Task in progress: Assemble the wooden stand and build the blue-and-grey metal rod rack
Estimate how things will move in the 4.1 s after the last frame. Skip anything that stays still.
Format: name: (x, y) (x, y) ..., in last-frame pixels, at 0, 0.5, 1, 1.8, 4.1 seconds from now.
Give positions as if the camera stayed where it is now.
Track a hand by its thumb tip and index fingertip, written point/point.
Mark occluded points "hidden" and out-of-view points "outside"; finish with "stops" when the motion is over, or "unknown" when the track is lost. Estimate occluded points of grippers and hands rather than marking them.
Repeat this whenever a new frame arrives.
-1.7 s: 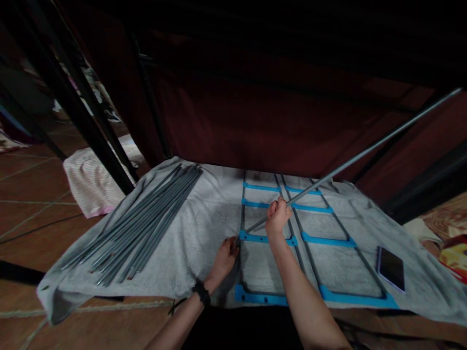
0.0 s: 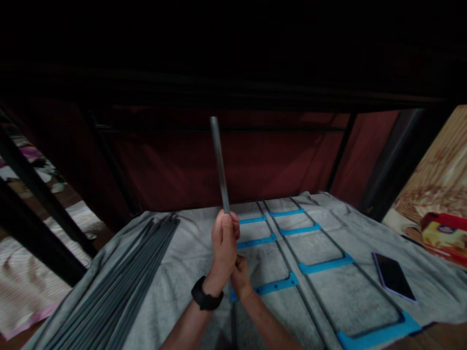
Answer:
grey metal rod: (225, 194) (235, 196) (242, 205) stops
grey metal rod: hidden hidden (145, 283) (164, 269) (244, 153)
left hand: (228, 215)/(237, 224) (236, 212)/(244, 222) (151, 313)/(152, 304) (145, 329)/(147, 340) (191, 295)/(199, 278)
right hand: (226, 260)/(227, 270) (230, 259)/(230, 266) (247, 301)/(249, 281) (273, 321)/(270, 313) (229, 198)/(231, 204)

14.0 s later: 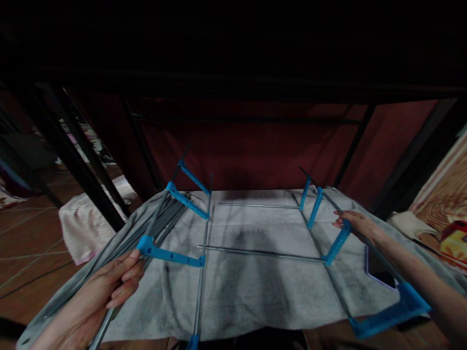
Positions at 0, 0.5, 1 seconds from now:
blue-and-grey rack side frame: (172, 256) (160, 261) (158, 270)
left hand: (149, 256)/(129, 275) (137, 253)/(120, 276) (136, 259)/(120, 275)
right hand: (339, 214)/(337, 215) (345, 213)/(341, 214) (305, 268)/(298, 251)

